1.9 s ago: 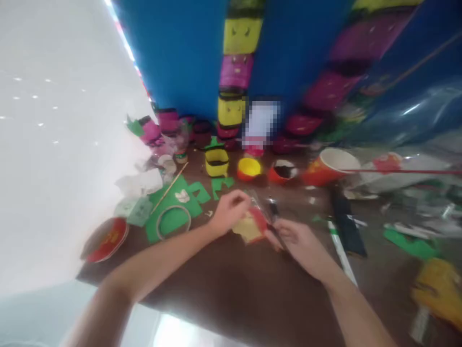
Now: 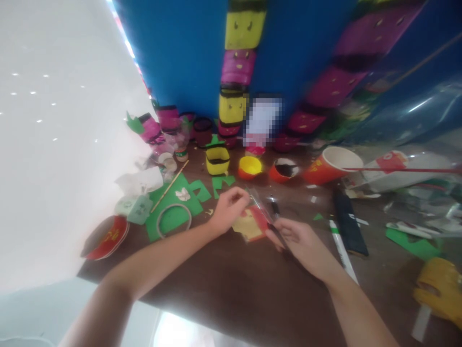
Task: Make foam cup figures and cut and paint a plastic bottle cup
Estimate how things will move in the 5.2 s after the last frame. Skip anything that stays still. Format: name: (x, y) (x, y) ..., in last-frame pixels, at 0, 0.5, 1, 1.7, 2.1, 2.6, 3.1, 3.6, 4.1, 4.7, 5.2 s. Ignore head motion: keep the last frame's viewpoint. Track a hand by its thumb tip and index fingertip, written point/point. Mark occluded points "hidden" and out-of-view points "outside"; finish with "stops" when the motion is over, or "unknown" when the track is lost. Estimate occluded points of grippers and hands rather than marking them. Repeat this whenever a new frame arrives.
black-handled scissors: (270, 223) (270, 222) (271, 223) (270, 223) (269, 222) (270, 222) (270, 222) (270, 222) (270, 222) (280, 207) (282, 209)
left hand: (249, 197)/(247, 201) (251, 197)/(249, 201) (251, 197)/(249, 202) (252, 198)/(248, 203) (252, 198)/(249, 203) (253, 199)/(249, 203) (252, 198)/(249, 204) (251, 197)/(248, 202) (250, 196)/(248, 201) (252, 196)/(249, 202) (259, 214)/(260, 216)
right hand: (262, 233)/(275, 239) (263, 233)/(278, 239) (260, 235)/(272, 239) (260, 236)/(272, 238) (261, 234)/(274, 239) (260, 233)/(274, 239) (261, 231)/(274, 238) (261, 234)/(275, 239) (261, 235)/(273, 239) (281, 219)/(286, 220) (297, 219)/(291, 220)

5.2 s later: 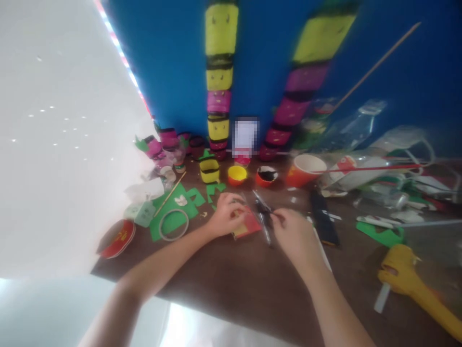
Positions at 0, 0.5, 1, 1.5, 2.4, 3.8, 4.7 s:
black-handled scissors: (263, 207) (244, 206) stops
yellow foam cup with black stripes: (209, 171) (209, 171) (209, 171) (209, 171) (207, 167) (218, 194) (218, 194)
left hand: (245, 213)/(246, 215) (247, 217)/(248, 217) (235, 203)/(240, 203) (210, 186)/(194, 168) (215, 176)/(193, 156) (223, 205)/(206, 186) (223, 205)/(206, 186)
right hand: (276, 215)/(272, 217) (255, 218)/(249, 218) (255, 219)/(252, 223) (257, 217)/(252, 217) (252, 218)/(246, 218) (246, 213)/(245, 216) (244, 215)/(241, 219)

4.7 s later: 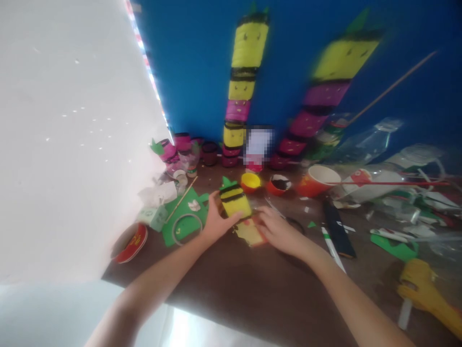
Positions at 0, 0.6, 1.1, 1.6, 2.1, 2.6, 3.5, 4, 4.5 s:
yellow foam cup with black stripes: (235, 201) (239, 204) (247, 215) (247, 214) (248, 215) (248, 215) (239, 206) (239, 203) (236, 202)
yellow hot glue gun: (426, 289) (430, 295) (387, 280) (333, 261) (314, 254) (315, 253) (386, 276) (383, 269) (383, 269)
left hand: (242, 213)/(222, 192) (246, 217)/(224, 195) (255, 228)/(233, 201) (253, 227)/(230, 201) (253, 229)/(230, 201) (254, 230)/(231, 201) (245, 215)/(226, 198) stops
right hand: (259, 224)/(256, 227) (429, 301)/(419, 281) unknown

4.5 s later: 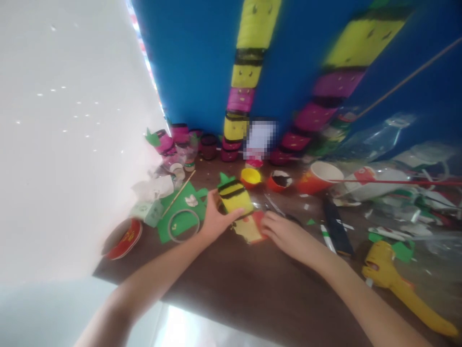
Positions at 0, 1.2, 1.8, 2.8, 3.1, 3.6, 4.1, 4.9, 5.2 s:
yellow foam cup with black stripes: (235, 199) (235, 199) (237, 201) (247, 212) stops
left hand: (243, 209)/(222, 191) (243, 209)/(224, 193) (245, 213)/(225, 193) (256, 227)/(234, 201) stops
right hand: (269, 228)/(264, 235) (268, 231)/(265, 226) (264, 224)/(265, 225) (263, 212)/(259, 211) (267, 212)/(259, 211) (266, 234)/(262, 207) (253, 237)/(260, 208) (264, 235)/(261, 213) (262, 237)/(259, 213)

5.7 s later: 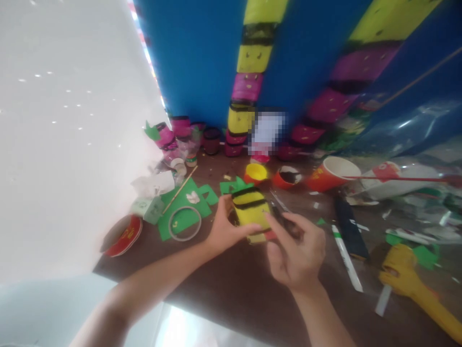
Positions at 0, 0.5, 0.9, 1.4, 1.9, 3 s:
right hand: (270, 238)/(268, 213) (264, 237)/(267, 209) (265, 238)/(267, 210) (264, 239)/(267, 209) (268, 238)/(269, 208) (286, 217)/(281, 220)

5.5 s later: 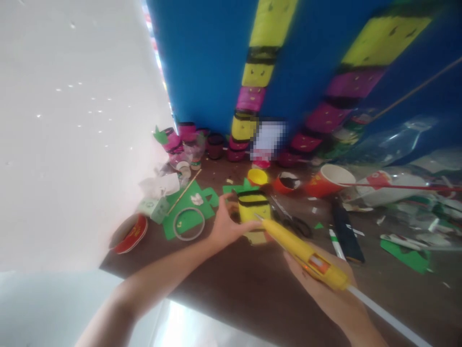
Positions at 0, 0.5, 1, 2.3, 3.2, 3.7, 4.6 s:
yellow foam cup with black stripes: (253, 210) (253, 210) (252, 209) (248, 204) (246, 202) (248, 203) (249, 206)
yellow hot glue gun: (307, 255) (309, 254) (301, 256) hidden (406, 288) stops
left hand: (260, 224)/(235, 196) (260, 223)/(235, 196) (259, 222)/(233, 196) (253, 213)/(230, 195) (251, 211)/(229, 192) (253, 214)/(230, 193) (258, 219)/(233, 193)

